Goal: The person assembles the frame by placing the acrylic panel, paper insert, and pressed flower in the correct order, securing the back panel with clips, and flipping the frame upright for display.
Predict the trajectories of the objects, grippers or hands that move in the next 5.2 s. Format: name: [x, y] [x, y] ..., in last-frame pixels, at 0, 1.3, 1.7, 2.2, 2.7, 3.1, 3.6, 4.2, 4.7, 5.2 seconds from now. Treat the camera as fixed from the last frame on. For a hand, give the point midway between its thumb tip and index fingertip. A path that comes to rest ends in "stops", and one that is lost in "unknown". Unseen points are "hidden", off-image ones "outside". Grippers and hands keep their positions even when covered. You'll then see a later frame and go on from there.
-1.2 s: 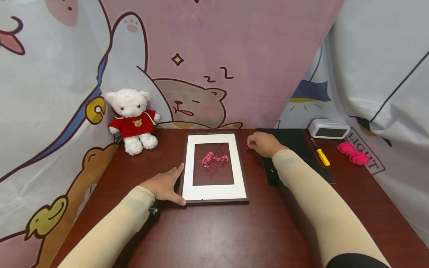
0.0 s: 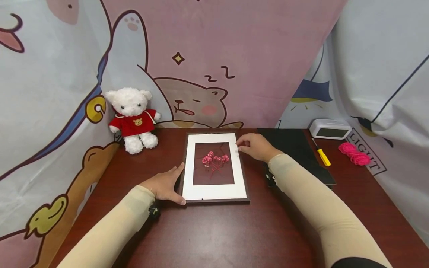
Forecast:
branching pink pressed flower sprig: [215, 159] [211, 160] [211, 160] [213, 159] [221, 156] [235, 154] [251, 152] [249, 157] stops
right hand: [242, 147] [224, 167] [225, 167] [226, 166] [233, 161] [247, 156] [263, 156] [263, 160] [259, 149] [240, 157]

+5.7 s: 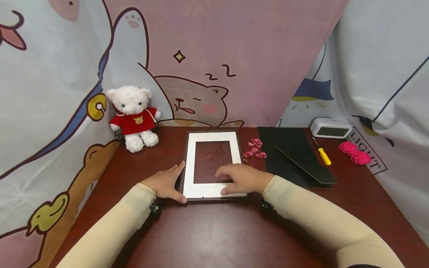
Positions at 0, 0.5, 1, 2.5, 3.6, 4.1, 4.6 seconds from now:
white paper mat insert: [214, 163] [213, 162] [213, 159] [213, 154] [213, 151] [203, 148] [187, 150]
left hand: [189, 181] [189, 181] [190, 177] [189, 174] [207, 177] [195, 176] [178, 179]
right hand: [223, 185] [221, 194] [220, 189] [217, 179] [220, 173] [242, 154] [244, 173]

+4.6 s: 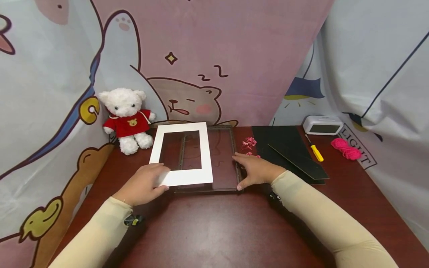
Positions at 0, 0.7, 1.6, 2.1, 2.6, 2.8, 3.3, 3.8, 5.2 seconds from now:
white paper mat insert: [181, 151] [174, 158] [151, 172] [139, 181] [134, 186] [133, 185] [133, 188] [132, 187] [115, 194]
left hand: [173, 180] [164, 190] [136, 208] [120, 219] [114, 221] [114, 220] [141, 200] [169, 193] [165, 189]

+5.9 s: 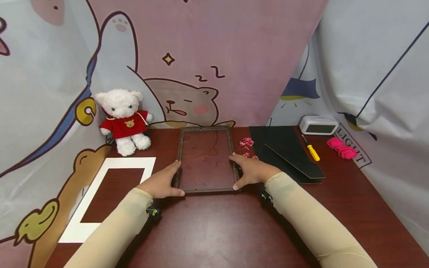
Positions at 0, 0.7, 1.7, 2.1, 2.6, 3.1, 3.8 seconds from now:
right hand: [235, 172] [231, 162] [236, 153] stops

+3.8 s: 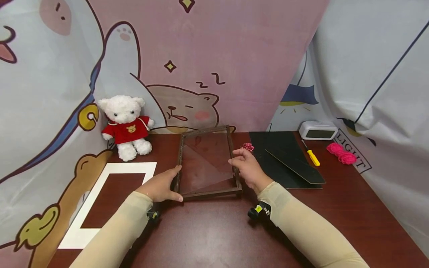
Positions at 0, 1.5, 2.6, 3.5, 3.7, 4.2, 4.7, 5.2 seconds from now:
clear acrylic panel: [206, 159] [208, 161] [215, 155] [220, 147] [220, 146] [221, 146] stops
dark brown wooden picture frame: [206, 162] [207, 164] [207, 165] [214, 178] [214, 179] [214, 184] [210, 192] [210, 192]
left hand: [186, 183] [187, 183] [183, 180] [195, 207] [196, 195] [190, 196] [193, 200] [180, 183]
right hand: [236, 157] [233, 163] [249, 156] [259, 151] [260, 151] [262, 149] [262, 148] [265, 147]

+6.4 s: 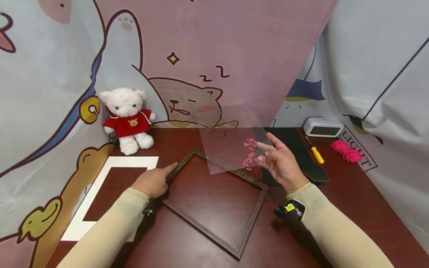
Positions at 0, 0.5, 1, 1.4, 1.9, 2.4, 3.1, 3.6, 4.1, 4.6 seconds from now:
clear acrylic panel: [231, 138] [232, 137] [233, 137] [234, 137] [233, 137] [233, 138] [228, 141] [222, 146] [216, 161] [211, 154]
dark brown wooden picture frame: [214, 197] [210, 204] [210, 203] [207, 207] [205, 203] [205, 204] [205, 207] stops
left hand: [175, 174] [175, 174] [174, 178] [168, 181] [167, 182] [168, 179] [167, 184] [171, 168] [175, 145] [169, 145]
right hand: [272, 141] [272, 141] [274, 141] [275, 141] [274, 141] [274, 142] [271, 140] [267, 139] [258, 146] [260, 137]

